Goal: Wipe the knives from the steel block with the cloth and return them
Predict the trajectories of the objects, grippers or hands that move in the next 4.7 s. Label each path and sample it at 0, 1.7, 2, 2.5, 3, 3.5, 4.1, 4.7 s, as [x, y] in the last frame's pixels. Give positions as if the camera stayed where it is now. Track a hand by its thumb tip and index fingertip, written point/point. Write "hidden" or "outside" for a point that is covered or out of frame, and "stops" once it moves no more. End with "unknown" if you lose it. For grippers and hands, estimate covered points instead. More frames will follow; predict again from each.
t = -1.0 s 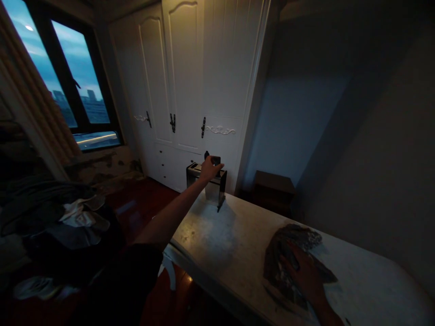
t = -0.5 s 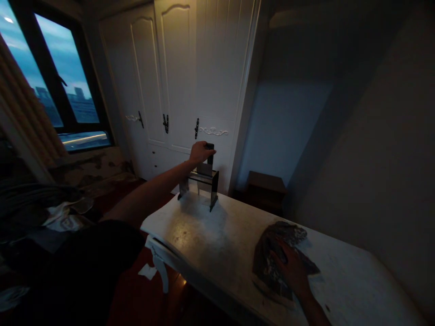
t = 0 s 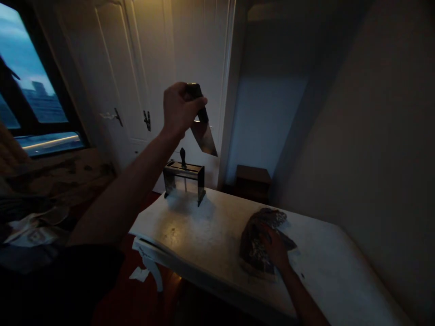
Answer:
steel cleaver with black handle: [201, 129] [269, 211] [256, 199] [253, 197] [256, 198] [260, 200] [268, 196] [260, 211]
grey-brown patterned cloth: [263, 237] [278, 251] [271, 237] [272, 241] [274, 230] [273, 211] [268, 206] [281, 208]
left hand: [200, 94]/[195, 98] [265, 233]/[257, 233] [255, 222]/[250, 223] [253, 218]/[250, 221] [255, 219]/[251, 222] [254, 223]/[253, 223] [254, 229]/[253, 224] [253, 231]/[252, 229]
right hand: [260, 233]/[260, 225] [283, 228]/[280, 224] [280, 214]/[282, 213] [278, 242]/[282, 250] [284, 227]/[284, 229] [282, 205]/[287, 210] [252, 213]/[250, 198] [266, 206]/[271, 195]

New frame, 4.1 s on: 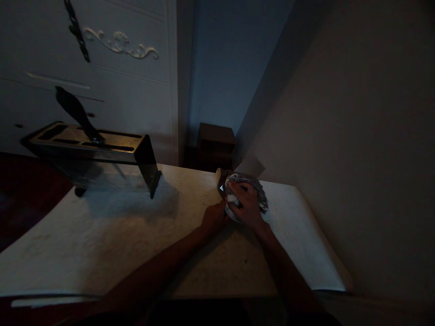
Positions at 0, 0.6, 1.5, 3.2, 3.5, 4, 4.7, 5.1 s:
steel cleaver with black handle: [245, 172] [235, 190] [246, 191] [239, 181] [240, 181] [240, 178] [228, 173] [234, 174]
grey-brown patterned cloth: [250, 191] [263, 190] [259, 203] [257, 198] [249, 198] [243, 195] [246, 193] [246, 194]
left hand: [229, 213]/[227, 205] [229, 215]/[226, 211] [229, 214]/[229, 212] [226, 209]/[224, 203] [227, 209]/[225, 200] [224, 208]/[222, 203] [225, 201]/[222, 195] [224, 205]/[223, 196]
right hand: [229, 200]/[228, 183] [245, 188]/[251, 174] [275, 188]/[269, 185] [276, 192]/[272, 189] [260, 193]/[256, 186] [231, 204]/[230, 191] [239, 201]/[237, 191] [234, 202]/[233, 191]

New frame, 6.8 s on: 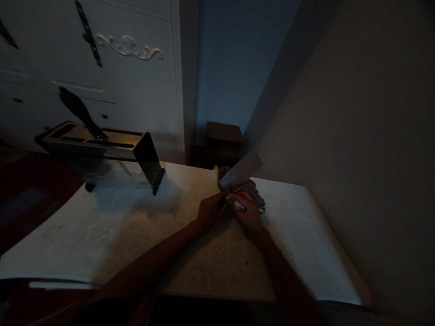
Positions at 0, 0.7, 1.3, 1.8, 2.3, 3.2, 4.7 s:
left hand: [225, 204]/[226, 195] [227, 205]/[228, 197] [227, 207]/[227, 201] [229, 204]/[227, 197] [227, 196]/[225, 202] [228, 204]/[224, 202] [228, 202]/[219, 206]
right hand: [230, 202]/[228, 196] [236, 197]/[236, 196] [234, 200]/[234, 197] [235, 200]/[235, 199] [238, 196]/[238, 195] [239, 201]/[239, 194] [258, 189]/[257, 189]

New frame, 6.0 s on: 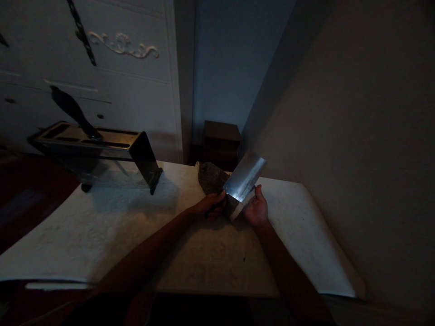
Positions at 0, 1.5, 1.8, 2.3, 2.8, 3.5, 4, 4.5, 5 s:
steel cleaver with black handle: [243, 179] [246, 181] [246, 184] [246, 184] [241, 182] [246, 178] [236, 192] [240, 188] [240, 198]
grey-brown patterned cloth: [228, 195] [238, 200] [245, 203] [255, 198] [251, 203] [245, 196] [252, 198] [253, 206] [260, 207]
left hand: [225, 192]/[223, 206] [230, 199]/[221, 209] [229, 199]/[219, 208] [228, 197]/[218, 207] [227, 194]/[217, 206] [223, 188]/[218, 209] [229, 211]/[218, 211] [225, 208]/[213, 208] [218, 206]/[205, 210]
right hand: [257, 185]/[246, 181] [250, 187]/[248, 186] [258, 184]/[254, 184] [277, 184]/[271, 182] [276, 185]/[267, 191] [233, 205]/[227, 189] [249, 191]/[258, 175] [271, 188]/[271, 184] [281, 186]/[280, 182]

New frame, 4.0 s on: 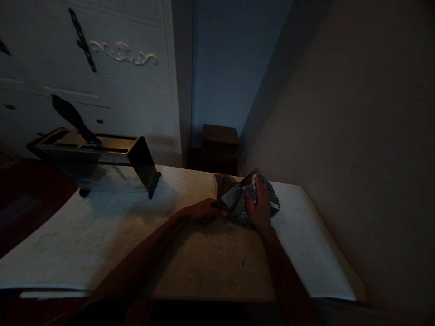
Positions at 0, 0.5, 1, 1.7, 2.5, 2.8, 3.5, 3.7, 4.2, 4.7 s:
steel cleaver with black handle: [234, 195] [238, 191] [238, 201] [238, 195] [235, 189] [231, 183] [228, 169] [230, 173] [239, 182] [236, 185]
grey-brown patterned cloth: [250, 201] [252, 208] [258, 210] [255, 211] [247, 211] [234, 215] [238, 210] [244, 205] [252, 202] [249, 196]
left hand: [227, 215]/[217, 215] [223, 212]/[212, 211] [216, 209]/[204, 214] [218, 206]/[204, 210] [219, 204]/[204, 208] [219, 201]/[203, 208] [216, 189]/[212, 200] [221, 196]/[217, 199] [220, 204]/[219, 194] [220, 207]/[221, 197]
right hand: [247, 194]/[256, 178] [269, 191]/[269, 187] [278, 188]/[277, 185] [274, 188]/[273, 186] [262, 189]/[259, 186] [247, 194]/[247, 190] [259, 195]/[256, 193] [265, 191]/[259, 189] [279, 187]/[275, 184] [237, 198]/[241, 181]

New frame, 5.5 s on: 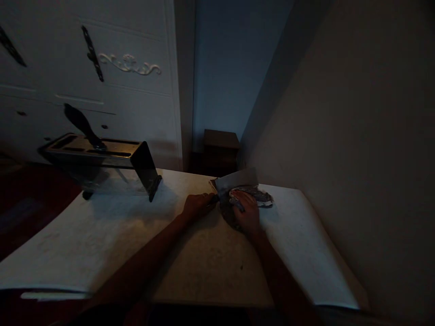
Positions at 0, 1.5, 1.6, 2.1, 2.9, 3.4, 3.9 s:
steel cleaver with black handle: [235, 183] [234, 188] [235, 190] [234, 193] [225, 185] [242, 190] [249, 188]
grey-brown patterned cloth: [246, 198] [225, 233] [226, 234] [232, 226] [229, 221] [223, 238] hidden
left hand: [214, 203]/[213, 197] [214, 216]/[212, 204] [214, 217]/[213, 205] [214, 219]/[212, 207] [210, 210]/[207, 199] [218, 219]/[218, 205] [222, 218]/[215, 208]
right hand: [236, 205]/[231, 193] [230, 214]/[231, 204] [232, 214]/[233, 205] [251, 200]/[247, 197] [254, 197]/[241, 195] [228, 219]/[227, 211] unknown

